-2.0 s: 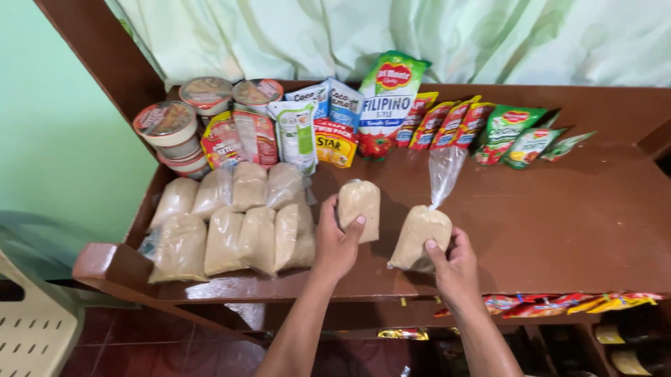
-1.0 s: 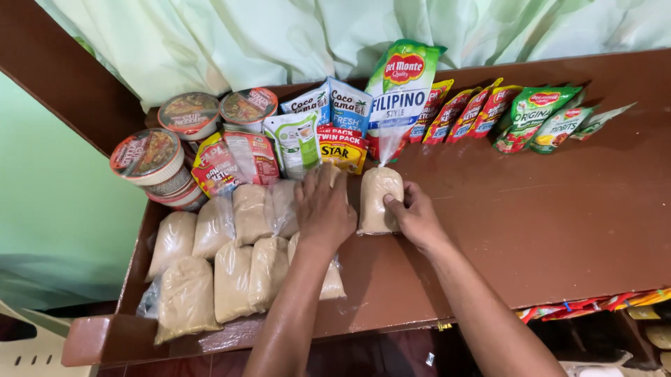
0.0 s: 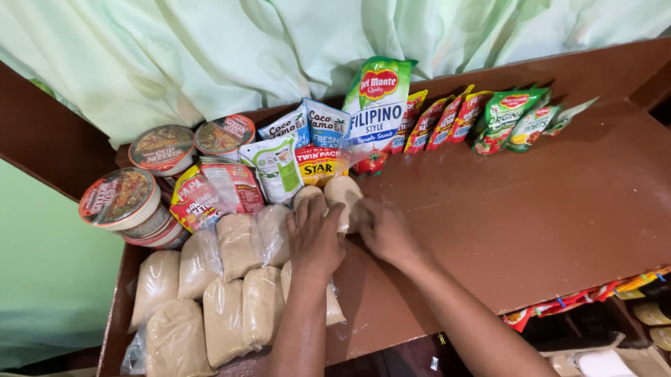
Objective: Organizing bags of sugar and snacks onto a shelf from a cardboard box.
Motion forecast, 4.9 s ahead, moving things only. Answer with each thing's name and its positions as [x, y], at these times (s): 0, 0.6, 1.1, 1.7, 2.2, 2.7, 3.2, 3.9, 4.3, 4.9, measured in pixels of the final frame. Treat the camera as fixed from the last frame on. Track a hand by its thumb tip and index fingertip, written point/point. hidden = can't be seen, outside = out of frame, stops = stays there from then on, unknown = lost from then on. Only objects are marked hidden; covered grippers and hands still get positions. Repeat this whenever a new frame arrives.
brown sugar bag: [308, 200] [328, 237] stops
brown sugar bag: [344, 199] [350, 204] [364, 230] stops
left hand: [340, 238]/[340, 205] [373, 213]/[359, 192] [549, 270]/[532, 242] outside outside outside outside outside outside outside
right hand: [362, 220]/[357, 209] [407, 215]/[403, 203] [578, 266]/[567, 248] outside outside outside outside outside outside outside

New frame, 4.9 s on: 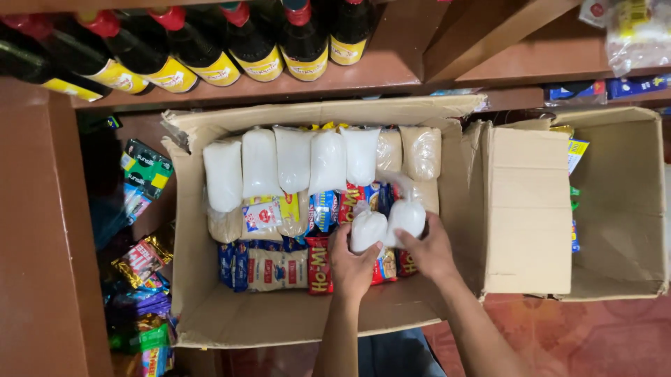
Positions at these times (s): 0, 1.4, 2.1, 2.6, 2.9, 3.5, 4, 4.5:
white sugar bag: [406, 221] outside hidden hidden hidden hidden hidden hidden
right hand: [399, 232]/[419, 214] outside unknown

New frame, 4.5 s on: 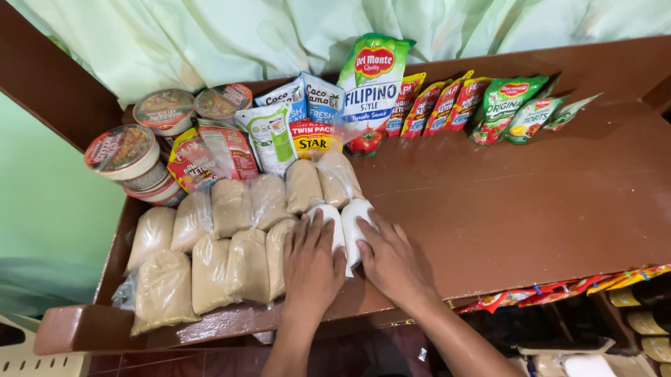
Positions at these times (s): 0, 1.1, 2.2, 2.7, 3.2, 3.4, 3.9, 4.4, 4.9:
white sugar bag: [358, 229] [371, 269] stops
left hand: [340, 250]/[328, 220] [609, 325]/[591, 288] outside outside outside outside outside outside outside
right hand: [359, 243]/[360, 220] [642, 342]/[635, 313] outside outside outside outside outside outside outside

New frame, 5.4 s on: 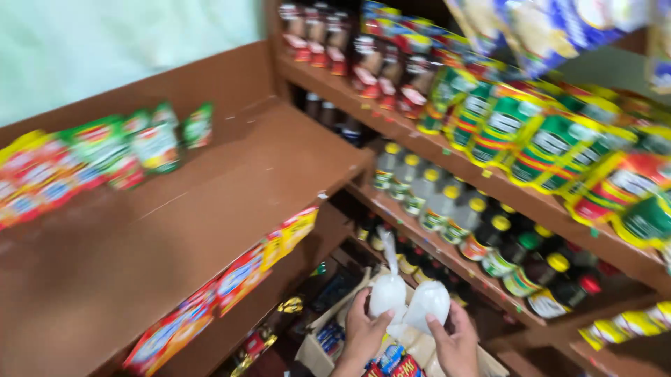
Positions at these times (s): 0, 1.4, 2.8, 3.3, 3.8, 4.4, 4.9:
white sugar bag: [428, 306] outside outside [2, 276] [19, 321] outside outside
white sugar bag: [387, 296] outside outside outside outside stops
left hand: [392, 311]/[376, 288] outside outside outside outside outside outside
right hand: [429, 316]/[440, 296] outside/[9, 257] outside [34, 269]/[42, 251] [45, 306]/[55, 297] outside [30, 315]/[49, 291]

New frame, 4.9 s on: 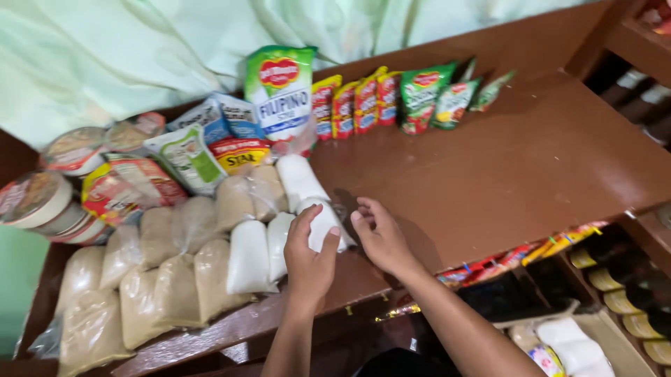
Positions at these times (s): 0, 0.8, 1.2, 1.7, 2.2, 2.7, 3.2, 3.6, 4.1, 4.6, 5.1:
white sugar bag: hidden [587, 365] [587, 365] [587, 365] [584, 355] [580, 374] outside outside outside outside outside
white sugar bag: hidden [575, 342] [575, 342] [575, 342] [574, 332] [578, 349] [564, 368] [538, 355] outside outside outside
left hand: [334, 231]/[320, 206] [647, 332]/[636, 302] outside [569, 371]/[560, 357] [556, 345]/[549, 325] [564, 362]/[559, 344] [554, 376]/[552, 359] [531, 358]/[522, 350] outside/[547, 362] outside/[561, 372] outside/[549, 369]
right hand: [356, 215]/[361, 199] outside/[668, 330] outside outside [568, 355]/[566, 369] [564, 372]/outside outside outside outside outside outside

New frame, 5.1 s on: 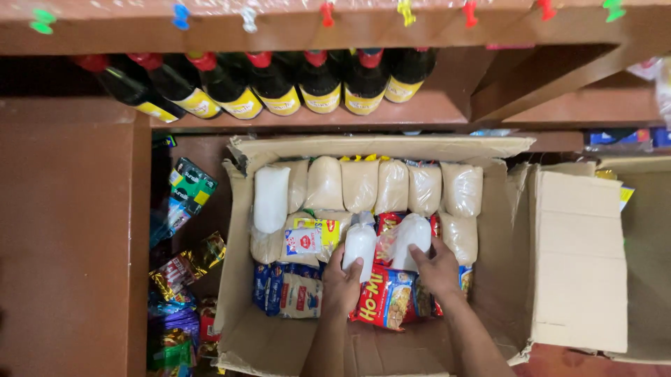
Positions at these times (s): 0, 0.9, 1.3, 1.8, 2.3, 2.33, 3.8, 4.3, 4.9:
white sugar bag: [412, 241] [395, 293] outside hidden hidden hidden hidden hidden hidden
white sugar bag: [360, 248] [280, 302] hidden hidden hidden hidden hidden hidden hidden
left hand: [360, 259]/[347, 244] [284, 323]/[266, 279] unknown
right hand: [411, 247]/[419, 240] [410, 312]/[414, 267] outside unknown

